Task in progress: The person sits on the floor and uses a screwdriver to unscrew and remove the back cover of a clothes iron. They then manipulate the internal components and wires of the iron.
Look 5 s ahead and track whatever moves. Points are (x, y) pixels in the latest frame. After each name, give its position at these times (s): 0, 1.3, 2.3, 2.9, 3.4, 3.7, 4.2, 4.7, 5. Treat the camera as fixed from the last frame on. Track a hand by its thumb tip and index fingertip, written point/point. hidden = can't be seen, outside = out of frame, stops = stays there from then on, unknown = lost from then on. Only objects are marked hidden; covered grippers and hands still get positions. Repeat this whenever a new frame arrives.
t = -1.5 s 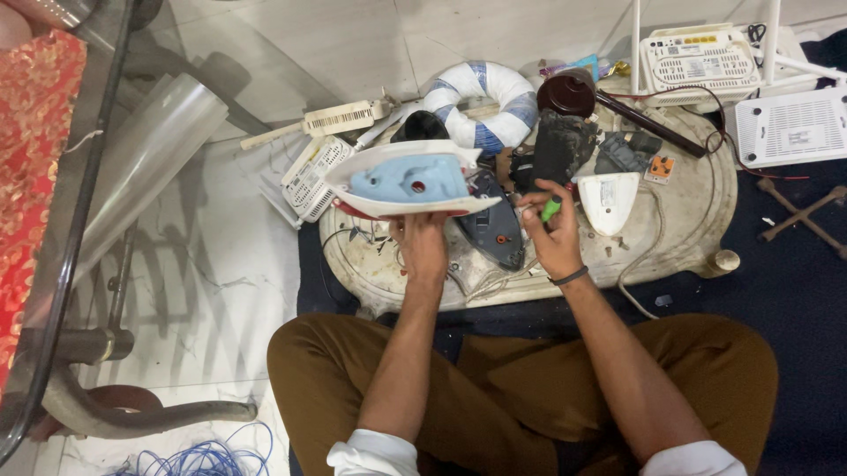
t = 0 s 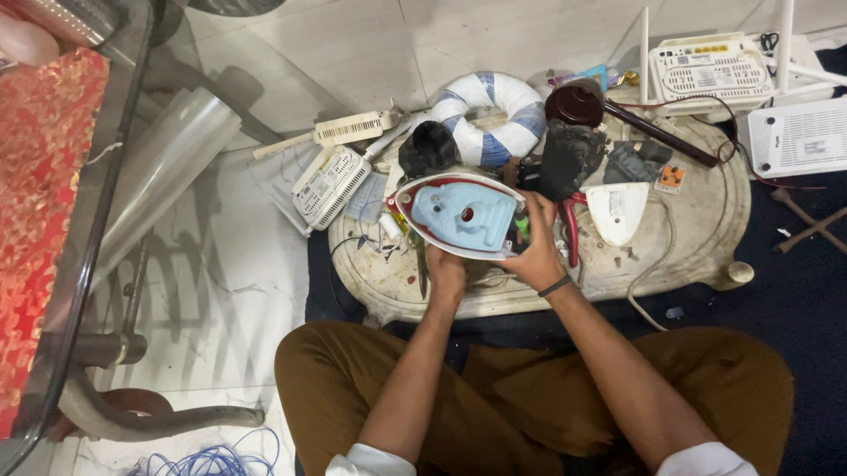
red and white clothes iron body: (463, 216) (522, 249) (494, 235) (492, 234) (485, 233) (486, 234) (486, 227) (484, 221) (485, 219)
small screwdriver with light green handle: (521, 227) hidden (548, 233) (556, 224) (564, 230) (564, 230) (535, 252) (522, 259) (523, 253)
left hand: (457, 236)/(463, 224) (515, 284)/(504, 242) (426, 205)/(442, 204) (477, 252)/(444, 200) (438, 221)/(434, 208) (449, 220)/(434, 205) (456, 212)/(439, 190) (463, 206)/(456, 184) (465, 206)/(452, 181)
right hand: (487, 253)/(521, 191) (547, 226)/(529, 226) (525, 225)/(512, 207) (528, 215)/(511, 206) (544, 223)/(531, 222) (548, 238)/(543, 236) (510, 284)/(513, 233) (492, 280)/(500, 236) (495, 264)/(505, 228)

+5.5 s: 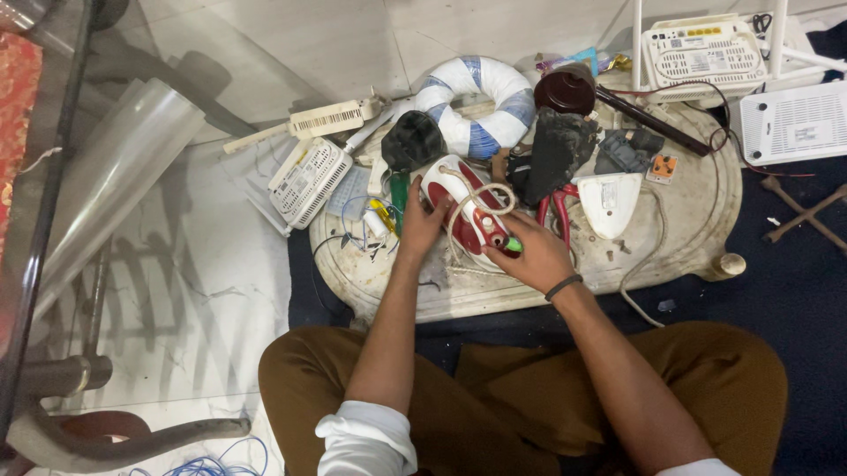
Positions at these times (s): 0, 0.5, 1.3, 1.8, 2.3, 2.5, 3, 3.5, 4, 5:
small screwdriver with light green handle: (512, 245) (512, 246) (510, 248) (509, 244) (509, 246) (509, 247) (514, 243) (512, 246) (514, 244) (530, 238)
left hand: (450, 197)/(422, 174) (446, 196)/(428, 174) (449, 201)/(431, 179) (445, 196)/(420, 177) (444, 197)/(419, 180) (442, 197)/(411, 180) (471, 218)/(458, 202) (498, 253)/(489, 214) (496, 248)/(487, 211) (498, 263)/(479, 207)
right hand: (485, 251)/(495, 215) (486, 255)/(496, 220) (487, 266)/(500, 219) (484, 256)/(492, 216) (482, 259)/(488, 217) (488, 275)/(488, 210) (495, 275)/(492, 206) (494, 273)/(493, 210) (497, 273)/(494, 201) (511, 263)/(506, 215)

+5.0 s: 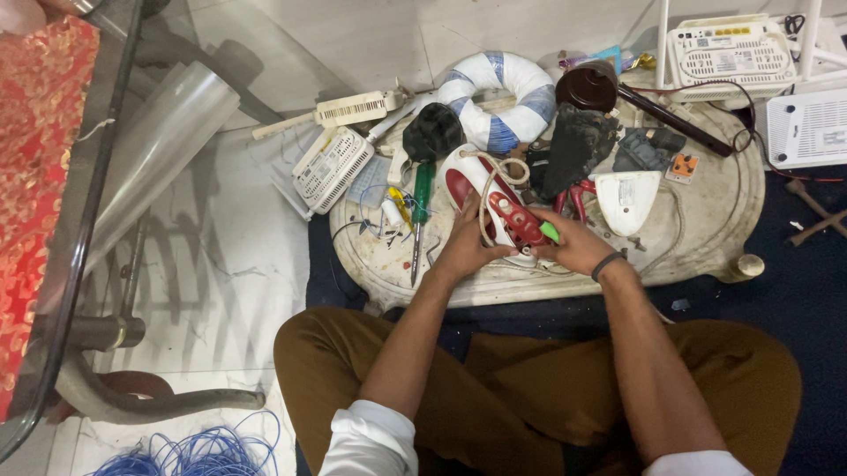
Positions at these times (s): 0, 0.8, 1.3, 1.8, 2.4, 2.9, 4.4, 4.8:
red and white clothes iron body: (488, 200) (487, 198) (489, 197) (485, 196) (487, 199) (491, 202) (513, 194) (522, 193)
dark grey iron soleplate base: hidden hidden hidden hidden hidden hidden (461, 202) (480, 180)
left hand: (515, 256)/(498, 200) (518, 250)/(492, 191) (494, 232)/(475, 190) (444, 193)/(432, 170) (448, 195)/(449, 187) (446, 204)/(451, 200) (482, 196)/(478, 173) (513, 226)/(503, 195)
right hand: (528, 256)/(525, 208) (527, 254)/(520, 208) (514, 258)/(526, 207) (507, 248)/(525, 210) (506, 249)/(526, 214) (506, 250)/(523, 199) (527, 258)/(531, 228) (531, 247)/(536, 217)

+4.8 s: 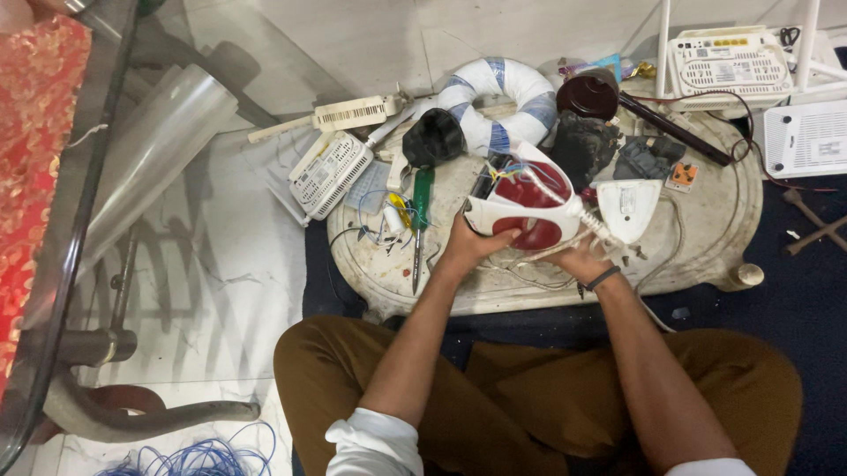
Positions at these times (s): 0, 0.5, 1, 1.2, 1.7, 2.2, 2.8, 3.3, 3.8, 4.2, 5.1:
red and white clothes iron body: (524, 201) (502, 198) (499, 198) (506, 203) (530, 226) (529, 230) (530, 230) (532, 228) stops
small screwdriver with light green handle: hidden hidden (686, 194) (664, 206) (560, 227) (546, 227) (552, 222) (561, 221) (573, 222) (581, 218) (574, 218)
dark grey iron soleplate base: (482, 188) (464, 184) (462, 189) (472, 196) (508, 212) (514, 216) (520, 216) (521, 216) (517, 216) (516, 214) (513, 210)
left hand: (516, 235)/(505, 204) (502, 229)/(487, 204) (491, 233)/(463, 169) (496, 242)/(470, 165) (512, 261)/(507, 180) (518, 265)/(517, 185) (521, 265)/(522, 185) (521, 265)/(521, 184) (519, 264)/(518, 184) (518, 261)/(514, 182) (516, 261)/(508, 180)
right hand: (532, 256)/(537, 225) (557, 240)/(552, 207) (688, 170)/(651, 170) (635, 170)/(635, 171) (539, 216)/(531, 196) (526, 222)/(523, 205) (533, 218)/(537, 210) (537, 218)/(550, 209) (541, 224)/(538, 210) (554, 217)/(548, 202) (544, 212)/(552, 187)

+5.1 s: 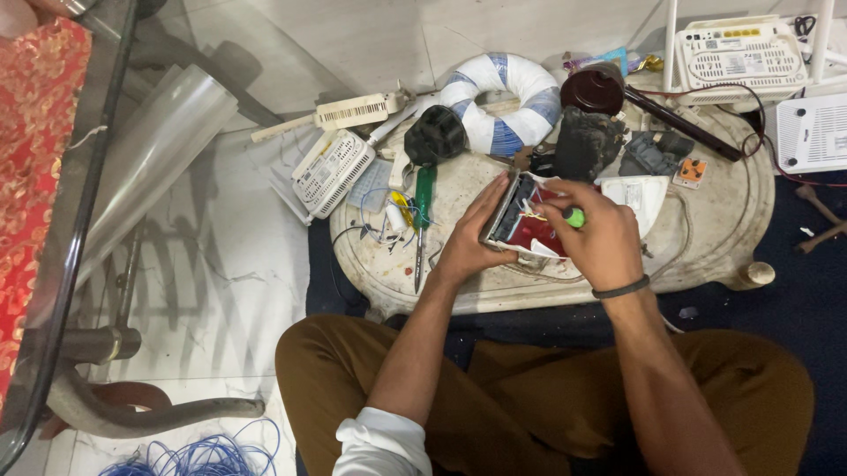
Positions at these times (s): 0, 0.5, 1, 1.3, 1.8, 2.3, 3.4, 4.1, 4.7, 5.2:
red and white clothes iron body: (533, 222) (531, 222) (529, 221) (527, 218) (522, 214) (522, 215) (523, 219) (524, 220) (511, 203) (471, 204)
small screwdriver with light green handle: (574, 217) (558, 226) (555, 222) (550, 218) (535, 205) (539, 209) (535, 208) (548, 205) (563, 211) (650, 180)
dark grey iron soleplate base: (512, 209) (514, 210) (514, 209) (510, 208) (503, 202) (503, 203) (507, 207) (507, 209) (483, 194) hidden
left hand: (516, 260)/(507, 178) (518, 260)/(511, 180) (517, 259)/(512, 179) (517, 256)/(507, 176) (515, 247)/(499, 172) (522, 252)/(499, 175) (519, 251)/(516, 190) (515, 254)/(511, 192) (507, 238)/(478, 175) (454, 196)/(424, 179)
right hand: (543, 210)/(551, 185) (558, 228)/(542, 201) (559, 227)/(541, 201) (549, 221)/(532, 197) (540, 207)/(529, 191) (537, 213)/(525, 192) (522, 209)/(524, 203) (532, 212)/(532, 198) (530, 197)/(520, 182) (614, 163)/(599, 165)

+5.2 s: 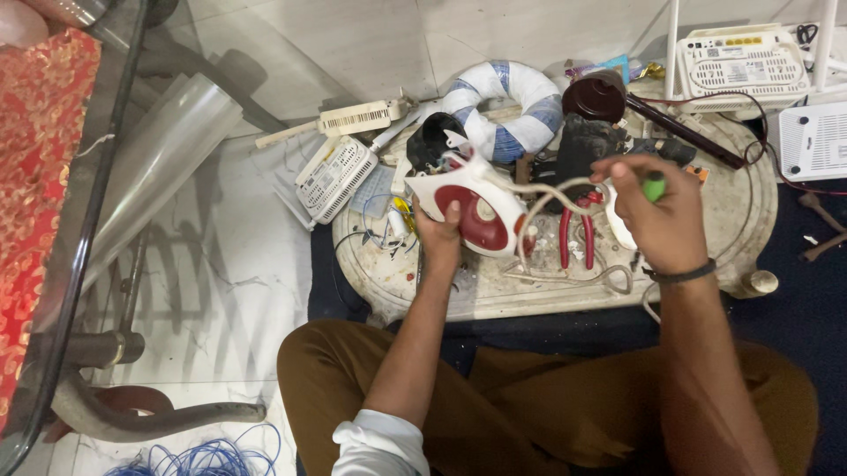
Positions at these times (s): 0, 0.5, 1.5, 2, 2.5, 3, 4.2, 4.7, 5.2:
small screwdriver with light green handle: (652, 186) (544, 230) (539, 235) (536, 238) (525, 242) (537, 249) (548, 246) (556, 240) (583, 213)
left hand: (457, 201)/(428, 183) (432, 192)/(446, 184) (461, 197)/(469, 195) (477, 198)/(480, 214) (466, 206)/(453, 219) (513, 268)/(528, 228) (524, 260)/(528, 225) stops
right hand: (617, 169)/(602, 171) (513, 243)/(516, 212) (520, 250)/(523, 215) (516, 258)/(530, 239) (506, 259)/(532, 228) (516, 269)/(529, 229) (529, 266)/(527, 234) (536, 259)/(532, 230) (563, 214)/(568, 218)

